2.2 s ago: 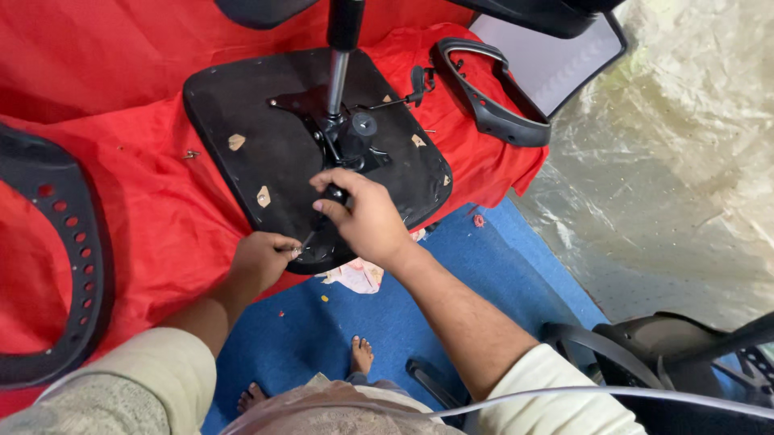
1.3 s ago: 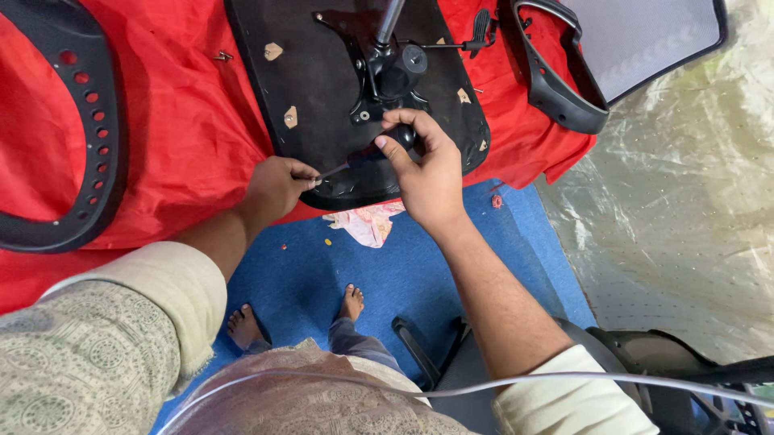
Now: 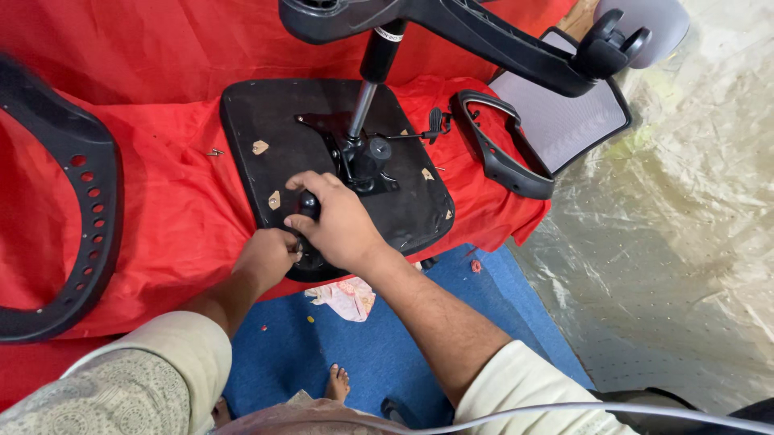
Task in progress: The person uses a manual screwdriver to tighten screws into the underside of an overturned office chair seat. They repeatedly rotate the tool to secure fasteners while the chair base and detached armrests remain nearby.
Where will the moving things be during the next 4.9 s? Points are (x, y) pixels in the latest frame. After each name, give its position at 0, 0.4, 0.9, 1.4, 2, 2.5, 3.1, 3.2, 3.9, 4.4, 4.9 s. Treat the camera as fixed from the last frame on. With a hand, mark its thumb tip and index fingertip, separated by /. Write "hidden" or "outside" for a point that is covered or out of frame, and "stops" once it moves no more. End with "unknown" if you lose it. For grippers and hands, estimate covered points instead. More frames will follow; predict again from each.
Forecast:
black-handled screwdriver: (307, 214) (299, 205) (307, 202) (306, 212) (297, 217) (333, 200) (329, 198) (328, 199) (318, 201) (321, 203) (375, 196)
small metal screw: (298, 253) (296, 254) (296, 256) (296, 261) (294, 257) (299, 249) (301, 240) (301, 241) (301, 244) (297, 242) (290, 207)
left hand: (298, 255)/(296, 251) (300, 255)/(289, 252) (301, 262)/(296, 253) (301, 267)/(294, 259) (303, 256)/(294, 258) (301, 253)/(300, 247) (304, 244)/(301, 240) (304, 246)/(300, 241) (303, 247)/(299, 244) (302, 244)/(292, 243) (279, 200)/(287, 216)
right hand: (291, 223)/(292, 190) (279, 210)/(287, 188) (286, 207)/(296, 190) (297, 221)/(296, 198) (291, 227)/(284, 201) (333, 182)/(338, 162) (327, 182)/(334, 167) (326, 186)/(331, 171) (312, 186)/(321, 170) (320, 189)/(321, 172) (389, 175)/(399, 167)

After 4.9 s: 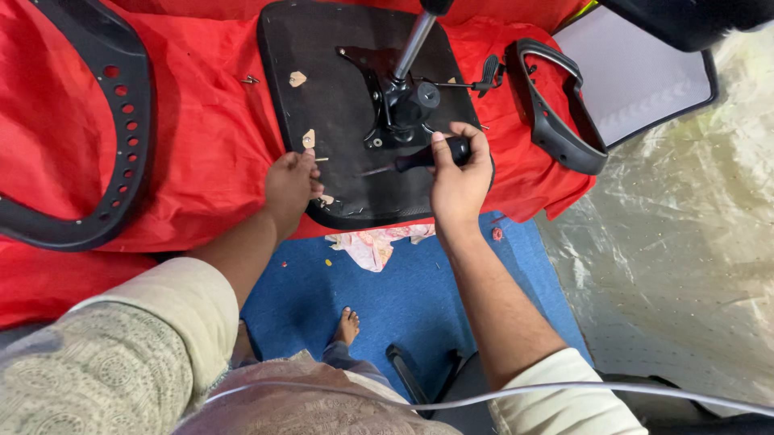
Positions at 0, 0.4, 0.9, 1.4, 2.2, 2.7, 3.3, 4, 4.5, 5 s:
black-handled screwdriver: (417, 158) (400, 171) (378, 165) (415, 171) (446, 170) (438, 175) (429, 170) (394, 167) (353, 133) (336, 133)
small metal screw: (321, 160) (394, 199) (379, 183) (455, 175) (474, 156) (453, 137) (459, 141) (469, 147) stops
left hand: (310, 150)/(316, 168) (390, 188)/(383, 208) (375, 171)/(372, 192) (422, 163)/(400, 189) (460, 170)/(435, 180) (451, 173)/(425, 188) (437, 163)/(417, 184) (381, 148)/(378, 185) (266, 181)/(281, 162) (268, 187)/(293, 165)
right hand: (437, 137)/(449, 129) (404, 148)/(412, 141) (374, 187)/(376, 181) (464, 174)/(461, 177) (478, 161)/(478, 157) (459, 145)/(459, 144) (455, 131)/(445, 143) (406, 151)/(398, 154) (358, 112)/(369, 119) (338, 126)/(351, 100)

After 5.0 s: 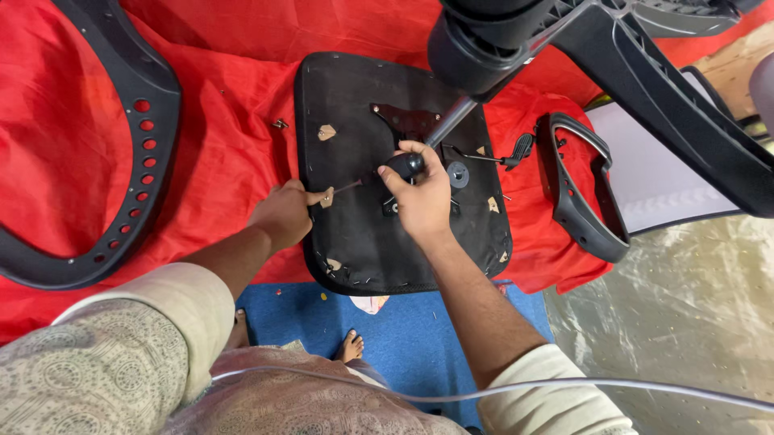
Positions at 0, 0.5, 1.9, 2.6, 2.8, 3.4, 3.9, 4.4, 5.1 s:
black-handled screwdriver: (377, 178) (384, 173) (340, 173) (345, 169) (340, 167) (334, 169) (359, 173) (352, 176) (343, 176)
left hand: (301, 215)/(330, 194) (310, 216)/(336, 196) (327, 210)/(326, 204) (328, 197)/(330, 197) (325, 198)/(326, 193) (331, 201)/(325, 202) (310, 199)/(329, 193) stops
right hand: (381, 171)/(398, 146) (394, 176)/(403, 136) (327, 164)/(351, 156) (328, 171)/(351, 163) (324, 175)/(342, 163) (322, 182)/(330, 163) (378, 177)/(364, 151) (354, 183)/(345, 159) (337, 169)/(347, 144)

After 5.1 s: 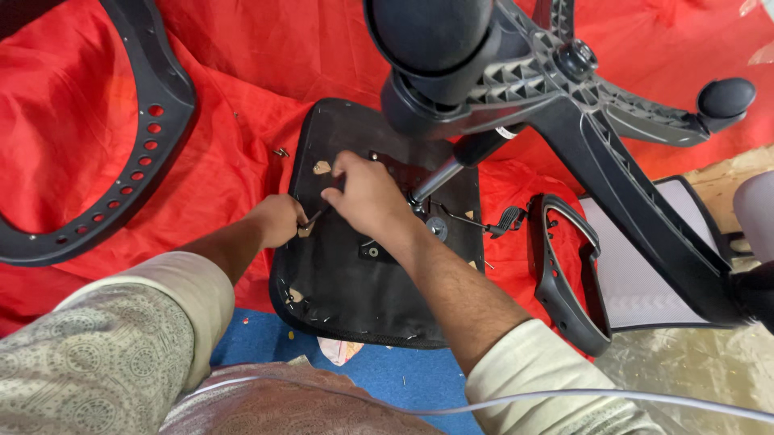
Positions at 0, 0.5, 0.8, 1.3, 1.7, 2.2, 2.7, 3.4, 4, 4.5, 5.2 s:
black-handled screwdriver: (329, 201) (332, 197) (326, 197) (311, 192) (310, 198) (305, 187) (323, 192) (344, 197) (338, 193) (323, 196) (322, 198)
left hand: (289, 223)/(305, 224) (294, 228)/(305, 228) (290, 228)/(302, 231) (293, 226)/(290, 232) (295, 227)/(296, 231) (297, 231)/(296, 234) (280, 233)/(303, 231) (280, 226)/(305, 219) (280, 226)/(308, 222) (284, 228)/(304, 223) (283, 232)/(298, 233)
right hand: (324, 193)/(338, 172) (328, 188)/(347, 175) (322, 198)/(336, 178) (304, 204)/(309, 187) (304, 178)/(329, 163) (291, 189)/(310, 169) (307, 183)/(327, 167) (345, 185)/(357, 180) (336, 183)/(348, 180) (321, 206)/(322, 184) (307, 204)/(326, 184)

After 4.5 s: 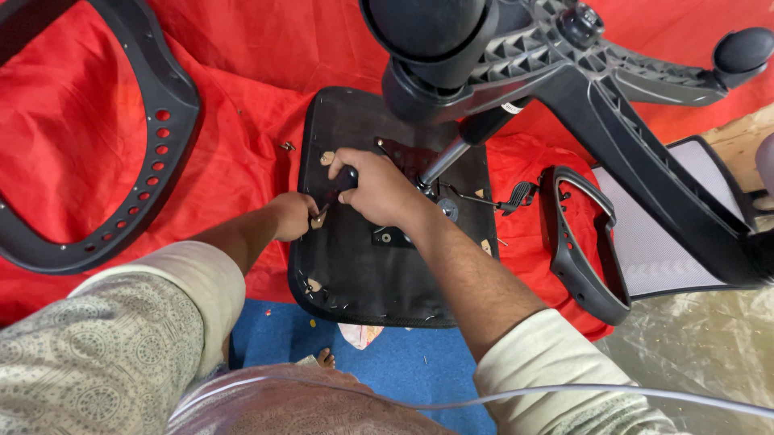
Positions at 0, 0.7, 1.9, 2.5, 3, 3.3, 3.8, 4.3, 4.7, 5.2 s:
black-handled screwdriver: (339, 190) (337, 191) (334, 192) (332, 190) (332, 191) (334, 202) (333, 189) (329, 200) (320, 194) (319, 198)
left hand: (299, 222)/(317, 216) (298, 225)/(312, 226) (305, 227)/(309, 228) (304, 226)/(312, 225) (319, 227)/(311, 230) (312, 233)/(305, 234) (297, 227)/(307, 228) (297, 228)/(311, 227) (309, 228)/(317, 225) (299, 234)/(309, 233)
right hand: (337, 199)/(336, 177) (323, 198)/(340, 177) (328, 206)/(334, 186) (315, 206)/(327, 194) (324, 198)/(342, 179) (349, 203)/(333, 189) (328, 198)/(339, 172) (317, 182)/(329, 169) (313, 206)/(313, 183) (321, 212)/(316, 167)

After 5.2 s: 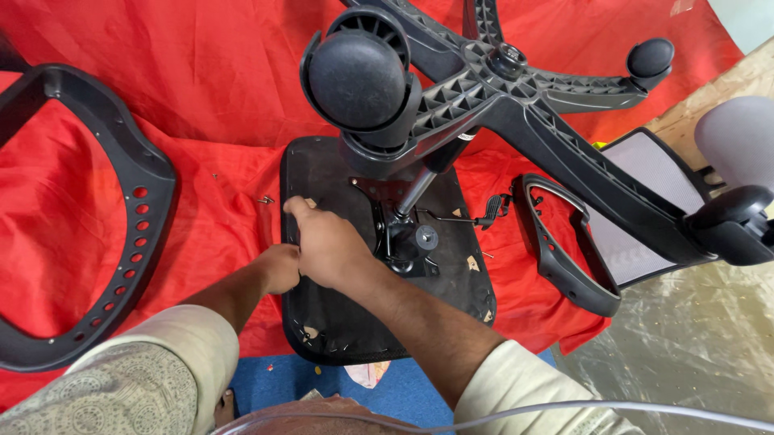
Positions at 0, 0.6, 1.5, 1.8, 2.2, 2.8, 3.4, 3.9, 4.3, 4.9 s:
black-handled screwdriver: (300, 239) (306, 229) (315, 231) (318, 231) (327, 227) (329, 224) (337, 223) (320, 222) (318, 217) (312, 221)
left hand: (290, 273)/(300, 270) (289, 270)/(297, 264) (287, 265)/(303, 263) (284, 263)/(301, 259) (287, 264)/(302, 256) (286, 271)/(296, 264) (286, 268)/(297, 267) (287, 267)/(299, 267) (295, 268)/(296, 271) (308, 263)/(298, 264)
right hand: (304, 252)/(291, 211) (303, 246)/(300, 206) (305, 232)/(307, 209) (310, 235)/(309, 204) (312, 229)/(315, 214) (313, 226)/(319, 211) (325, 221)/(340, 202) (302, 226)/(307, 211) (306, 225)/(307, 196) (302, 228)/(298, 197)

